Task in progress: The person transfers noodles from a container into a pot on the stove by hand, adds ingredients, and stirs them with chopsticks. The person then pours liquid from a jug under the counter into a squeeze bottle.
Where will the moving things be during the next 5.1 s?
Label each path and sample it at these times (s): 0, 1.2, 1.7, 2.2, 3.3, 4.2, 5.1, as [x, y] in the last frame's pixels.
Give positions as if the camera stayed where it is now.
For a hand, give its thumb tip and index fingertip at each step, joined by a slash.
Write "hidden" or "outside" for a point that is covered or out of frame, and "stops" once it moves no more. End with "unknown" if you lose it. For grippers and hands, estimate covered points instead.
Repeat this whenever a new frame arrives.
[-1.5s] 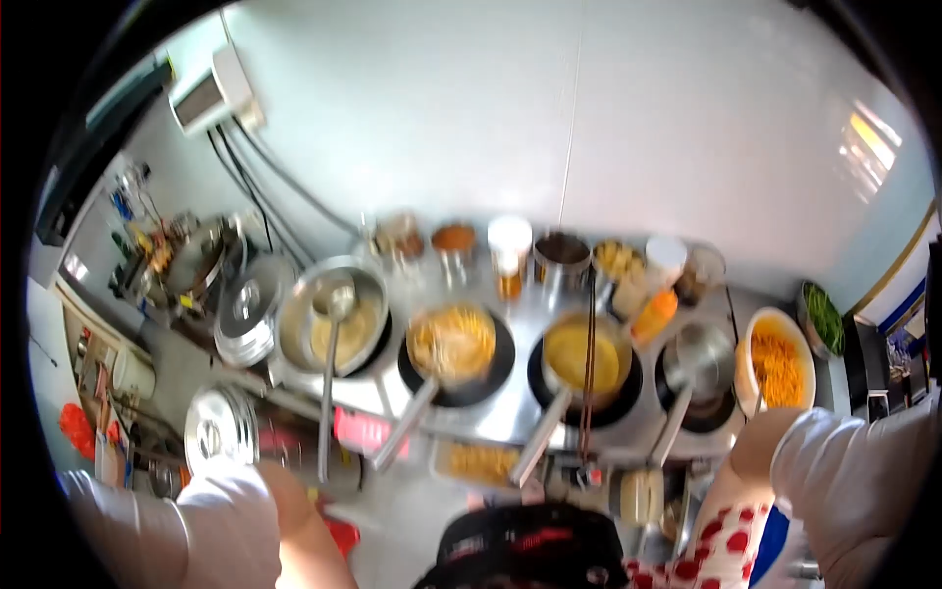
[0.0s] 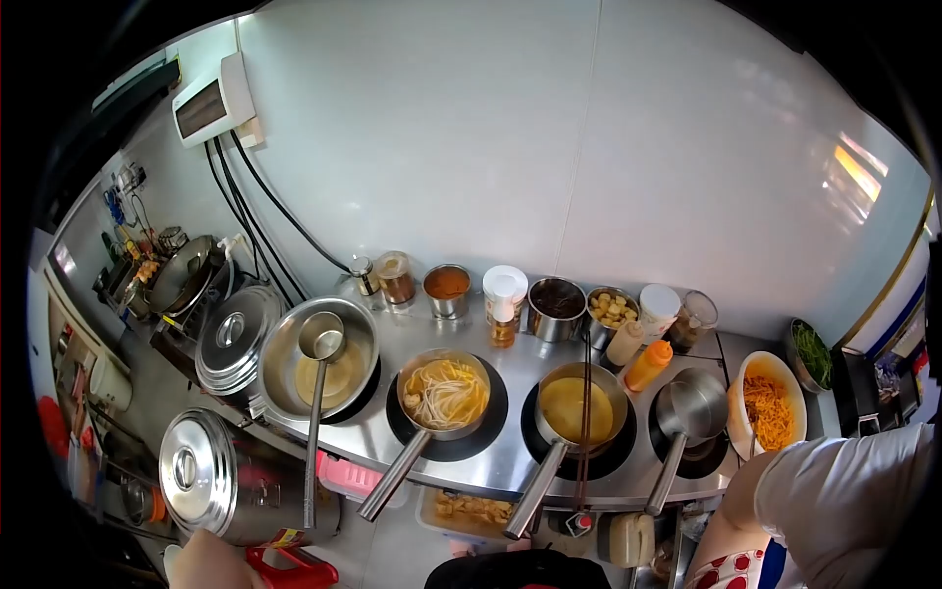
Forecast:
long dark wooden chopsticks: [584, 420] [584, 420] [586, 428] [541, 432] [481, 420] [456, 402] [453, 411]
orange squeeze bottle: [645, 370] [645, 370] [645, 370] [645, 370] [645, 370] [645, 370] [671, 367]
orange squeeze bottle nozzle cap: [661, 350] [661, 350] [661, 350] [661, 350] [661, 350] [661, 350] [703, 352]
left hand: [170, 393]/[168, 380] [173, 392]/[174, 382] [313, 515]/[310, 500] [385, 491]/[366, 472] [389, 500]/[374, 475] [388, 473]/[381, 456] [633, 430]/[626, 385]
right hand: [669, 413]/[674, 382] [627, 396]/[618, 379] [592, 433]/[583, 421] [517, 427]/[513, 417] [457, 417]/[453, 411] [456, 405]/[446, 395] [688, 353]/[703, 347]

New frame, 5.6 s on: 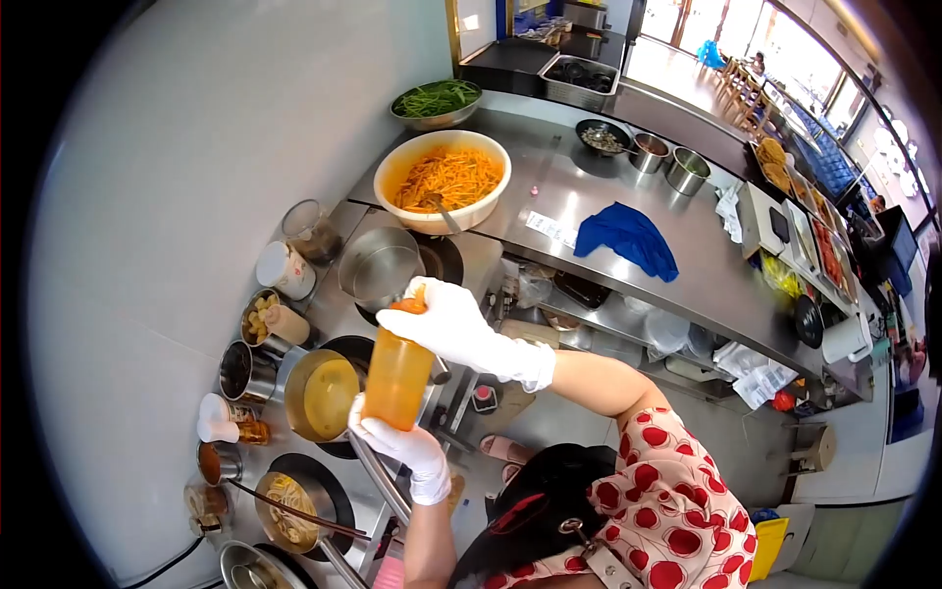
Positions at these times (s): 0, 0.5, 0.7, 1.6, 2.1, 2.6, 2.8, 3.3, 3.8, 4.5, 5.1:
orange squeeze bottle: [397, 374] [488, 403] [515, 400] [608, 358] [567, 356] [517, 412] [506, 418] [502, 427] [506, 428] [513, 420] [509, 418]
orange squeeze bottle nozzle cap: [409, 309] [524, 372] [561, 367] [657, 317] [660, 220] [651, 242] stops
small yellow jug cap: hidden hidden hidden hidden hidden hidden hidden hidden [498, 326] [498, 329] [541, 291]
left hand: [361, 414]/[367, 391] [434, 412]/[462, 401] [462, 404]/[490, 394] [592, 337]/[609, 349] [552, 352]/[580, 337] [499, 418]/[523, 392] [493, 425]/[512, 404] [490, 434]/[505, 418] [492, 437]/[507, 419] [499, 426]/[514, 411] [496, 427]/[510, 411]
right hand: [381, 323]/[407, 315] [527, 400]/[521, 342] [572, 405]/[540, 340] [673, 321]/[667, 326] [660, 233]/[657, 209] [604, 279]/[604, 270] [527, 335]/[528, 328] [500, 332]/[501, 331] [503, 336]/[499, 333] [505, 336]/[499, 336] [540, 300]/[544, 287]

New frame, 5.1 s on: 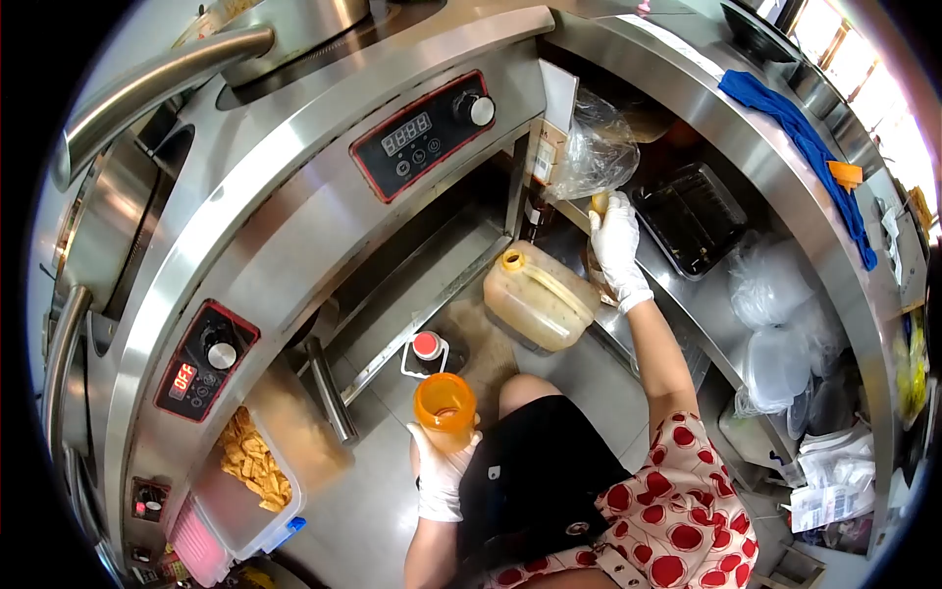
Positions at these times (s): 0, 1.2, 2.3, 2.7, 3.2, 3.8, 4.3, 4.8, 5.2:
orange squeeze bottle: [445, 411] [465, 395] [462, 411] [450, 429] [446, 435] stops
large translucent plastic jug: [540, 296] [539, 321] [528, 356] [512, 373] [502, 382] [481, 403] [484, 398] stops
left hand: [402, 420]/[446, 400] [426, 402]/[447, 395] [425, 417]/[442, 412] [416, 437]/[431, 431] [412, 443]/[427, 436] stops
right hand: [593, 214]/[610, 193] [540, 319]/[550, 308] [524, 364]/[524, 360] [491, 394]/[493, 390] [470, 415]/[472, 412] [434, 461]/[436, 446] [438, 461]/[439, 443] stops

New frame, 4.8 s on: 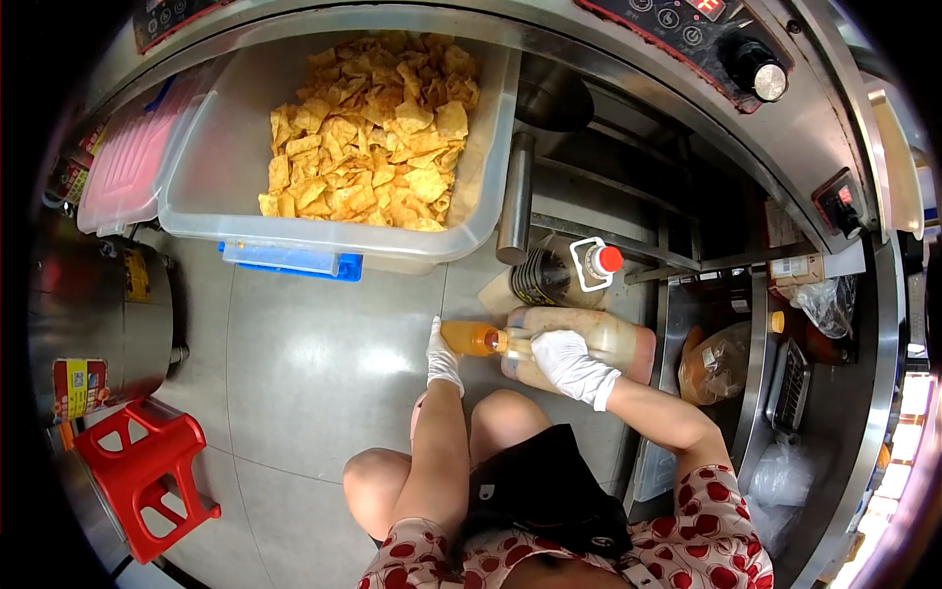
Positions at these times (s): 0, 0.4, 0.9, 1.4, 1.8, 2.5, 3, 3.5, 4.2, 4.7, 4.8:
orange squeeze bottle: [469, 337] [470, 338] [468, 339] [470, 339] [471, 339] [473, 341] [472, 341] [473, 341] [506, 343] [532, 333] [528, 332]
large translucent plastic jug: [578, 349] [578, 349] [577, 348] [577, 348] [578, 348] [578, 348] [576, 348] [577, 349] [599, 354] [637, 357] [641, 357]
left hand: [436, 314]/[453, 316] [434, 316]/[452, 318] [435, 317]/[456, 318] [439, 317]/[460, 320] [438, 317]/[457, 320] [440, 318]/[455, 321] [440, 321]/[456, 322] [440, 322]/[457, 322] [478, 324]/[498, 325] [514, 306]/[534, 313] [511, 303]/[530, 311]
right hand: [522, 363]/[537, 350] [519, 365]/[536, 353] [517, 365]/[537, 352] [532, 351]/[537, 351] [533, 350]/[538, 351] [532, 349]/[537, 351] [516, 360]/[534, 352] [518, 359]/[536, 352] [594, 355]/[597, 353] [651, 362]/[659, 354] [663, 359]/[668, 353]

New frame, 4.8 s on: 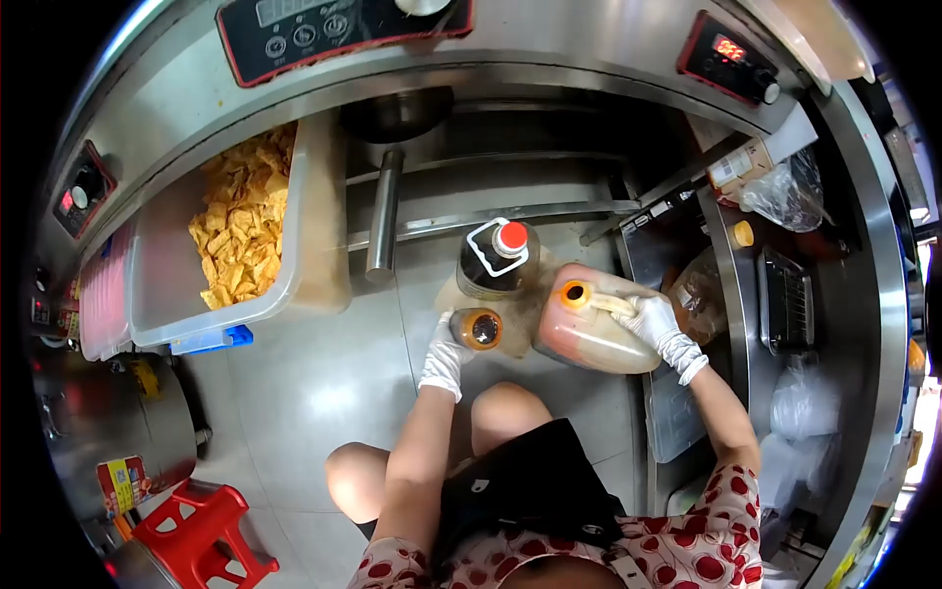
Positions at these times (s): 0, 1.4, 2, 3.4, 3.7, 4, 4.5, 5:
orange squeeze bottle: [477, 328] [452, 341] [440, 348] [448, 349] [455, 348] [456, 348] [457, 347] [465, 342]
large translucent plastic jug: [599, 320] [601, 284] stops
small yellow jug cap: [742, 233] [674, 226] [603, 240] stops
left hand: [450, 307]/[473, 308] [428, 313]/[444, 317] [405, 319]/[433, 317] [415, 315]/[442, 319] [420, 314]/[447, 318] [419, 315]/[446, 318] [423, 313]/[449, 318] [434, 307]/[459, 312]
right hand: [615, 316]/[622, 308] [667, 235]/[664, 214] [604, 242]/[596, 231] [601, 239]/[602, 234] [594, 236]/[598, 238] [598, 232]/[610, 228] [604, 249]/[600, 228] [598, 246]/[603, 239]

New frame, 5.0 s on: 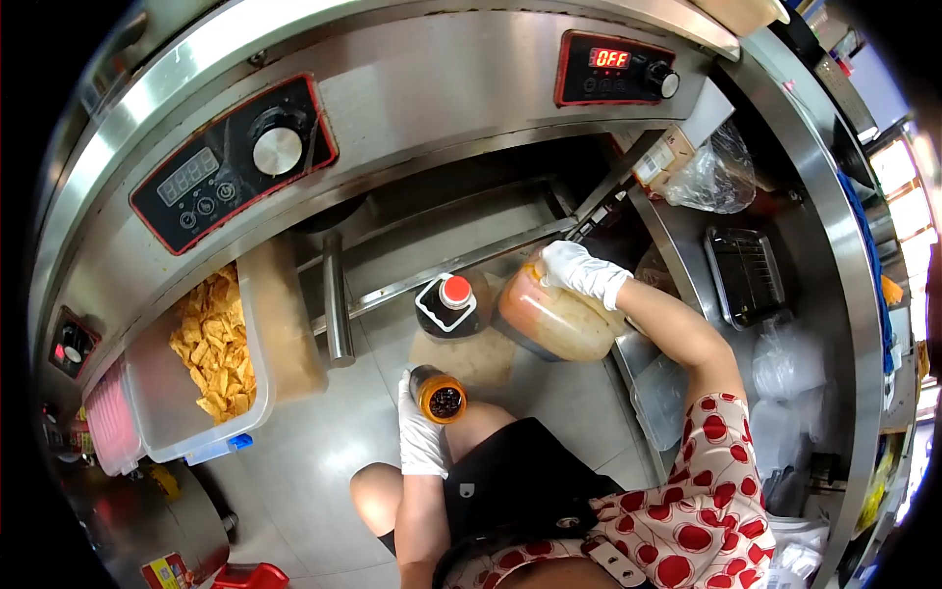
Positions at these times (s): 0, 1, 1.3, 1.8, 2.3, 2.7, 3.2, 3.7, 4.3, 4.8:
orange squeeze bottle: [437, 395] [495, 373] [552, 375] [781, 367] [851, 301] hidden hidden hidden hidden hidden
small yellow jug cap: [542, 268] [566, 265] [566, 265] [566, 265] hidden hidden hidden hidden hidden hidden
left hand: [402, 370]/[426, 369] [485, 339]/[503, 349] [537, 319]/[557, 335] [759, 258]/[770, 281] [820, 212]/[831, 232] [842, 165]/[835, 197] [806, 167]/[803, 208] [802, 206]/[815, 240] [817, 215]/[821, 249] [759, 223]/[802, 254]
right hand: [539, 276]/[543, 267] [846, 271]/[858, 261] [877, 275]/[897, 283] unknown

